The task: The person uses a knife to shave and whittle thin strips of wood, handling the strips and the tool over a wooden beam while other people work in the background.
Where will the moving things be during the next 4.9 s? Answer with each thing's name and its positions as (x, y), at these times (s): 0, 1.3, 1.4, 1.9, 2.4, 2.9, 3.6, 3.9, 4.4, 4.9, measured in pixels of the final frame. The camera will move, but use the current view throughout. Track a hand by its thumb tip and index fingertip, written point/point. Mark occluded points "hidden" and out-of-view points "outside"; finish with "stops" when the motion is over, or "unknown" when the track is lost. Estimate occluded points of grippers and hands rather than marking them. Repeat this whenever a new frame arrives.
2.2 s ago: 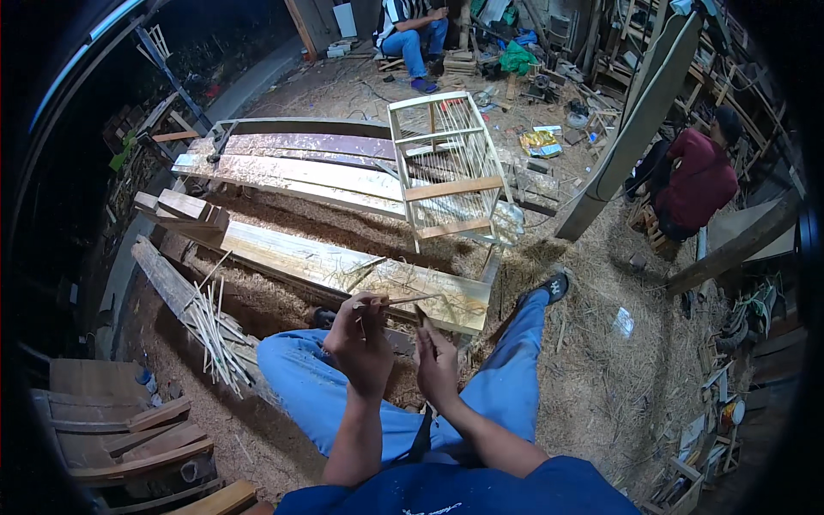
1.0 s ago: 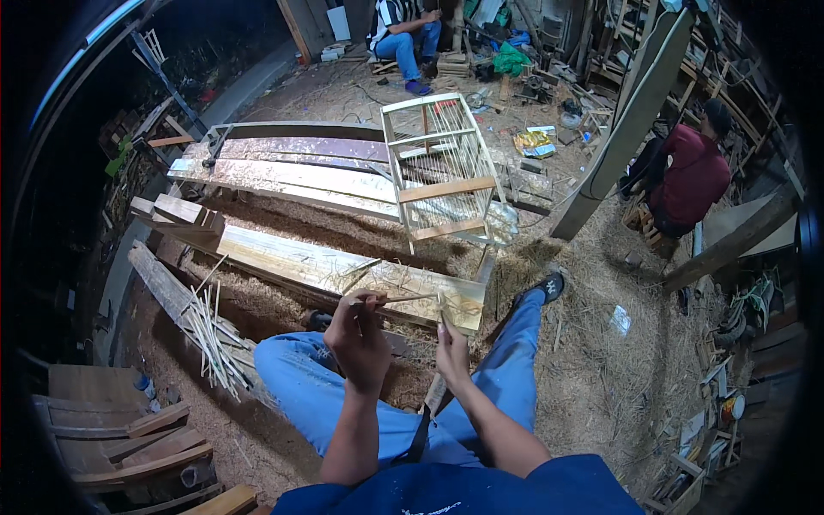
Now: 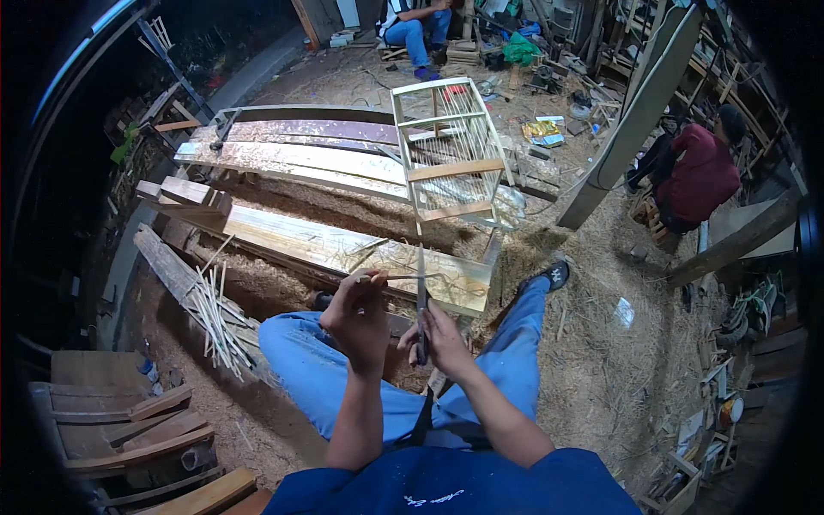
steel knife with dark handle: (422, 305) (424, 285) (419, 281) (421, 287) (454, 301) (439, 288) (446, 298) (441, 296) (451, 296) (406, 293)
left hand: (376, 277)/(374, 274) (383, 272)/(376, 272) (382, 274)/(376, 272) (376, 271)/(375, 274) (387, 271)/(384, 278) (375, 268)/(375, 274) (366, 269)/(367, 273) (373, 264)/(375, 270) (376, 265)/(380, 270) (356, 264)/(365, 264)
right hand: (426, 309)/(413, 318) (429, 308)/(420, 275) (428, 309)/(419, 276) (429, 317)/(417, 278) (453, 316)/(449, 276) (445, 312)/(440, 280) (446, 317)/(439, 278) (445, 309)/(441, 277) (449, 304)/(450, 276) (414, 318)/(405, 277)

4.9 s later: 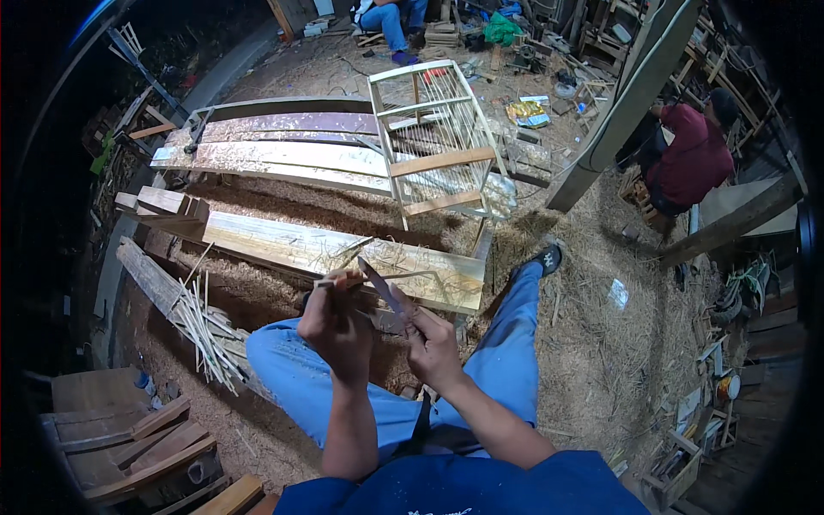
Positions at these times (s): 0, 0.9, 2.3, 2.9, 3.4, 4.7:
thin wooden strip: (376, 278) (378, 279) (365, 272) (363, 250) (367, 272) (323, 375)
steel knife with dark handle: (397, 304) (431, 303) (449, 287) (462, 290) (456, 294) (345, 322)
left hand: (340, 280)/(350, 277) (348, 276)/(355, 279) (316, 264)/(331, 262) (332, 229)/(342, 229) (347, 222)/(354, 216) (327, 331)/(328, 318)
right hand: (407, 329)/(394, 288) (436, 326)/(425, 285) (446, 294)/(451, 274) (451, 300)/(455, 301) (458, 297)/(450, 308) (378, 344)/(349, 321)

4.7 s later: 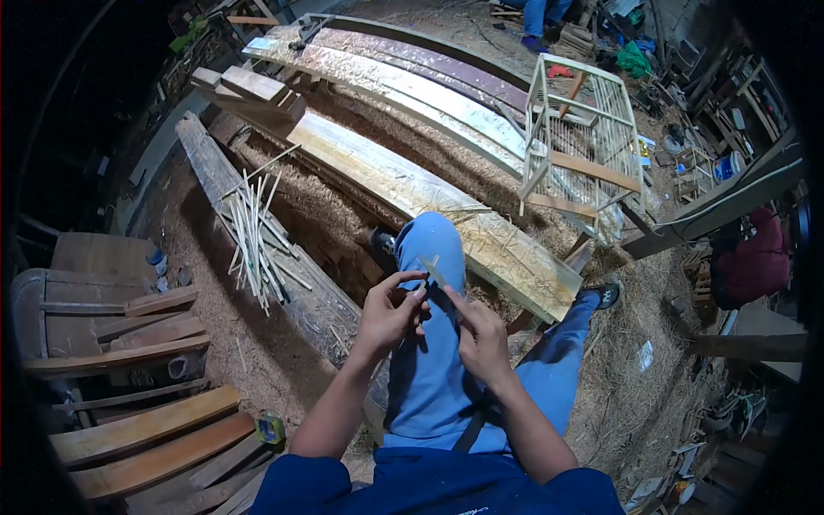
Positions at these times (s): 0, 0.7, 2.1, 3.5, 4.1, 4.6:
thin wooden strip: (398, 335) (394, 351) (393, 368) (398, 383) (401, 353) (401, 363)
left hand: (423, 290)/(425, 275) (417, 292)/(424, 282) (418, 309)/(421, 297) (420, 321)/(422, 308) (432, 286)/(431, 273) (428, 290)/(425, 282)
right hand: (469, 322)/(454, 288) (460, 331)/(441, 294) (462, 317)/(446, 283) (464, 313)/(447, 278) (450, 306)/(443, 280) (446, 304)/(437, 280)

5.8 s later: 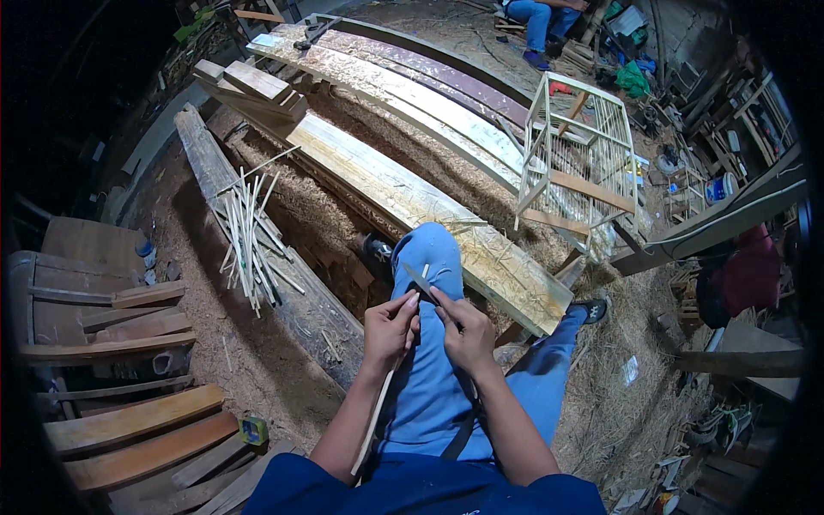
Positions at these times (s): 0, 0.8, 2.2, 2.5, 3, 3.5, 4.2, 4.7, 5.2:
thin wooden strip: (390, 370) (393, 371) (395, 347) (394, 351) (392, 352) (392, 371) (391, 381) (392, 368) (391, 368)
left hand: (415, 297)/(422, 293) (413, 299)/(423, 303) (418, 271)/(421, 267) (419, 278)/(422, 273) (415, 275)/(416, 273) (415, 296)/(421, 291) stops

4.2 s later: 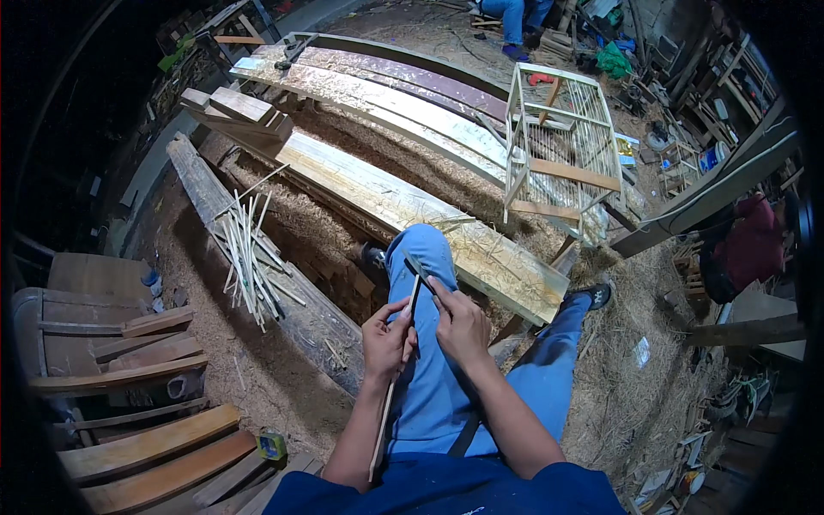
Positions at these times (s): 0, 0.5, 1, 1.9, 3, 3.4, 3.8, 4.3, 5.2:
steel knife with dark handle: (430, 283) (422, 299) (421, 300) (449, 300) (439, 296) (431, 301) stops
right hand: (441, 303)/(434, 280) (437, 318)/(425, 295) (436, 319)/(425, 295) (453, 310)/(449, 286) (446, 311)/(439, 284) (443, 321)/(430, 295) (444, 325)/(429, 297) stops

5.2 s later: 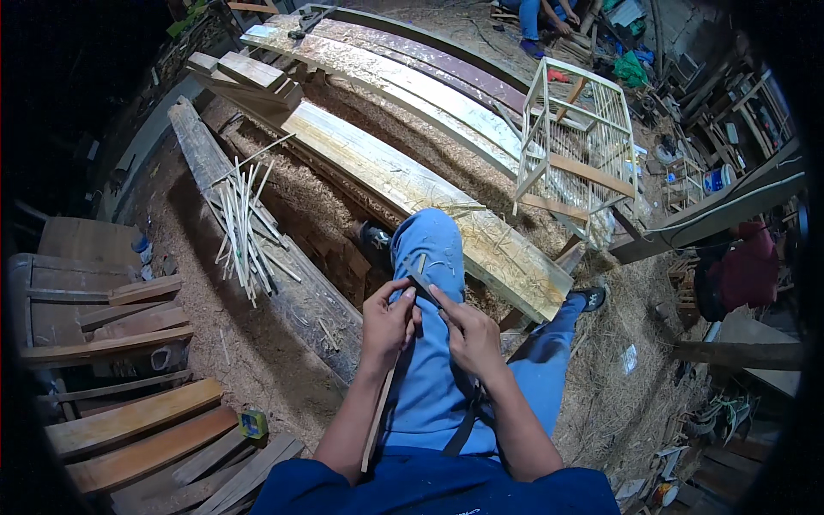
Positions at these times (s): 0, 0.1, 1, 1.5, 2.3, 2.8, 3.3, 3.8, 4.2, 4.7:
thin wooden strip: (393, 363) (391, 361) (391, 365) (391, 385) (442, 386) (474, 374) (472, 372) (474, 334) (503, 274) (507, 237)
steel knife with dark handle: (431, 294) (430, 293) (431, 297) (435, 283) (525, 296) (553, 305) (544, 302) (548, 300) (542, 297) (538, 298)
left hand: (410, 291)/(415, 283) (411, 288)/(414, 281) (413, 293)/(412, 285) (414, 322)/(418, 311) (494, 325)/(493, 312) (515, 322)/(514, 318) (525, 329)/(521, 327) (489, 351)/(497, 321) (503, 269)/(497, 266) (531, 221)/(518, 229)
right hand: (448, 318)/(435, 287) (450, 320)/(433, 289) (449, 321)/(435, 291) (451, 310)/(440, 280) (508, 296)/(496, 316) (556, 308)/(535, 298) (533, 303)/(528, 311) (542, 290)/(536, 290) (541, 290)/(529, 286) (543, 295)/(529, 287)

